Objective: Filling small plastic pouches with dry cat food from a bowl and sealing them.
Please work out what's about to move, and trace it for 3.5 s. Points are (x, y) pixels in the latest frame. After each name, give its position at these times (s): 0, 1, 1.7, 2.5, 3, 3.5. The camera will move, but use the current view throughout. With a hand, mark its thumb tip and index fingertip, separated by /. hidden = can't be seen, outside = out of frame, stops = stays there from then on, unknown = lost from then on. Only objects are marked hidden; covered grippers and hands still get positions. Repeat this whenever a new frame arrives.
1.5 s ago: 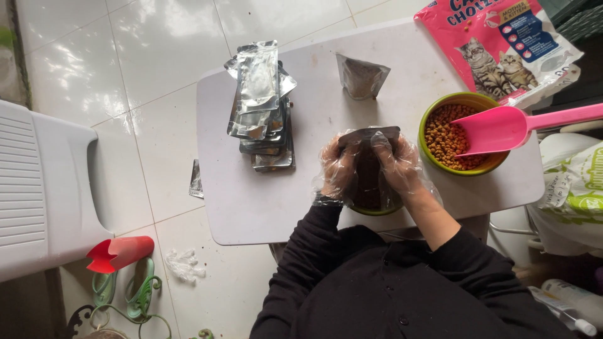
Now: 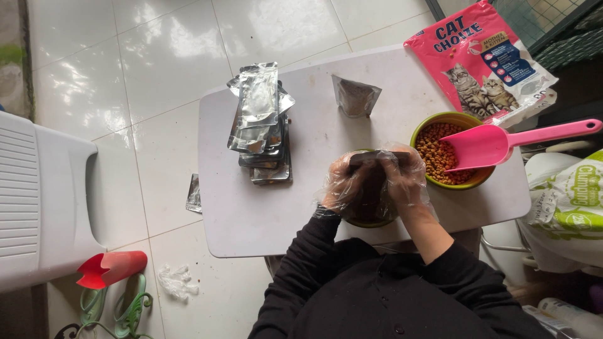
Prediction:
clear-front foil pouch of cat food: (370, 185) (369, 183) (369, 182) (370, 182) (387, 162) (364, 155)
left hand: (374, 162)/(366, 159) (368, 156)/(366, 158) (360, 152)/(361, 165) (359, 156)/(359, 157) (371, 154)/(368, 146) (344, 143)/(352, 143)
right hand: (378, 148)/(388, 153) (379, 144)/(386, 157) (393, 143)/(390, 148) (385, 152)/(382, 157) (420, 146)/(413, 144) (364, 165)/(369, 152)

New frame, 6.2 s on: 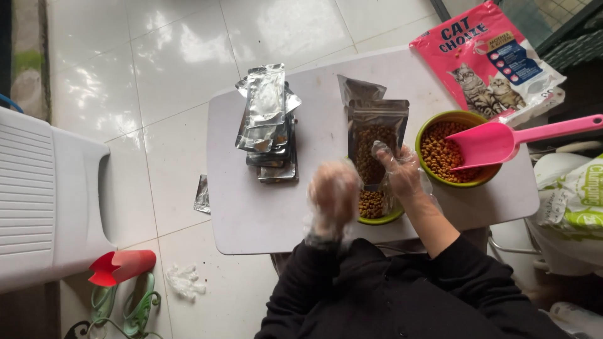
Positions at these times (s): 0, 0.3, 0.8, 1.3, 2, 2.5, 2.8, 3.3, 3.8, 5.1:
clear-front foil pouch of cat food: (375, 145) (371, 150) (367, 154) (381, 146) (362, 133) (355, 149) (349, 142) (388, 157) (370, 136) (350, 134)
left hand: (343, 181)/(339, 200) (385, 154)/(371, 148) (378, 153)/(367, 144) (388, 170)/(377, 167) (358, 153)/(357, 162) (357, 144)/(349, 146) (350, 147)/(343, 150) (348, 156)/(348, 144) (345, 150)/(348, 152) (370, 154)/(357, 149)
right hand: (377, 146)/(382, 150) (387, 149)/(383, 152) (366, 160)/(370, 152) (394, 144)/(391, 152) (369, 177)/(375, 169) (376, 164)/(377, 153) (370, 168)/(385, 136) (426, 144)/(420, 135) (399, 138)/(391, 148) (382, 146)/(382, 149)

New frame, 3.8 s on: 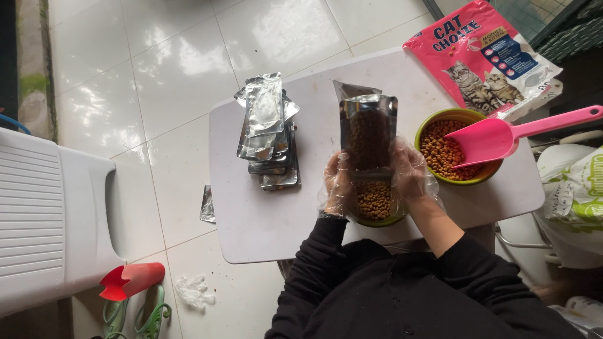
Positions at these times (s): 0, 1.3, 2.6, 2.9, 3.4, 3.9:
clear-front foil pouch of cat food: (368, 137) (348, 137) (351, 154) (365, 147) (356, 146) (359, 147)
left hand: (344, 153)/(348, 154) (369, 155)/(356, 151) (376, 156)/(364, 153) (380, 161)/(373, 162) (379, 159)/(373, 163) (380, 160)/(368, 160)
right hand: (398, 138)/(391, 148) (381, 147)/(381, 150) (370, 153)/(373, 164) (383, 145)/(384, 158) (373, 162)/(382, 150) (374, 160)/(388, 152)

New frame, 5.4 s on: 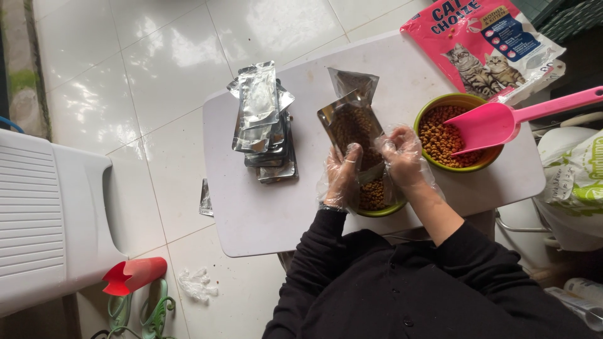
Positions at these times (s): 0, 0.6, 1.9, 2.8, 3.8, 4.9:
clear-front foil pouch of cat food: (354, 134) (361, 125) (372, 145) (382, 138) (380, 136) (364, 158)
left hand: (368, 140)/(356, 140) (363, 143)/(362, 156) (342, 157)/(339, 132) (388, 165)/(379, 160) (373, 155)/(362, 147) (377, 148)/(367, 148)
right hand: (383, 140)/(392, 136) (388, 139)/(397, 134) (388, 138)/(394, 129) (376, 148)/(387, 128) (375, 149)/(380, 138) (367, 153)/(370, 155)

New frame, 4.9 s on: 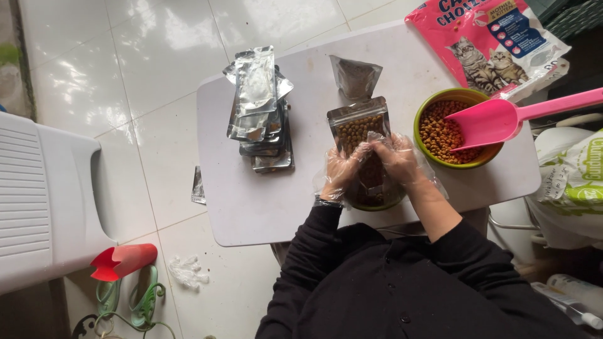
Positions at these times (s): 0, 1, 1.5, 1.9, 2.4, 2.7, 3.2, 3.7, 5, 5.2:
clear-front foil pouch of cat food: (365, 149) (369, 156) stops
left hand: (380, 139)/(368, 139) (379, 138)/(371, 139) (375, 137)/(366, 138) (364, 128)/(362, 129) (371, 139)/(358, 138) (371, 137)/(358, 146) (368, 139)/(356, 143) (345, 142)/(345, 136) (367, 138)/(359, 141) (365, 136)/(359, 140)
right hand: (368, 143)/(371, 146) (376, 139)/(385, 138) (372, 141)/(382, 135) (396, 135)/(393, 135) (377, 142)/(382, 139) (369, 142)/(376, 139) (386, 139)/(378, 132) (397, 121)/(394, 122) (376, 138)/(390, 124) (379, 135)/(393, 124)

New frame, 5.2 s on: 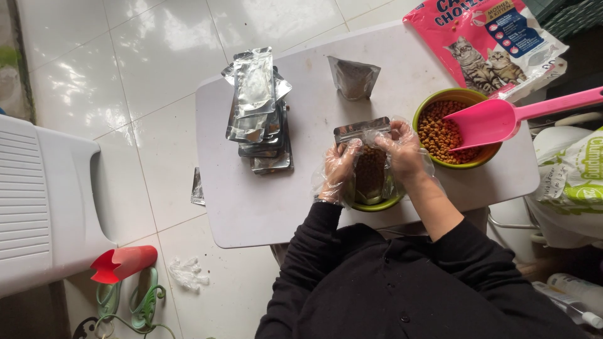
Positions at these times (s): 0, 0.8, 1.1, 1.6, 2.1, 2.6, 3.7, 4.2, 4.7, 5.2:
clear-front foil pouch of cat food: (367, 161) (368, 160) (368, 161) (368, 161) (368, 162) (368, 163) (368, 162) (367, 163) (369, 162) (373, 149)
left hand: (362, 139)/(356, 143) (358, 133)/(355, 132) (362, 136)/(357, 130) (360, 137)/(355, 130) (360, 138)/(354, 134) (361, 138)/(355, 133) (354, 150)/(351, 148) (359, 148)/(352, 141) (367, 153)/(353, 141) (373, 146)/(362, 136)
right hand: (376, 138)/(390, 126) (384, 138)/(394, 129) (383, 140)/(393, 129) (386, 144)/(392, 132) (381, 144)/(390, 127) (378, 143)/(384, 127) (381, 142)/(387, 129) (367, 146)/(378, 130) (367, 145)/(383, 128) (380, 131)/(386, 128)

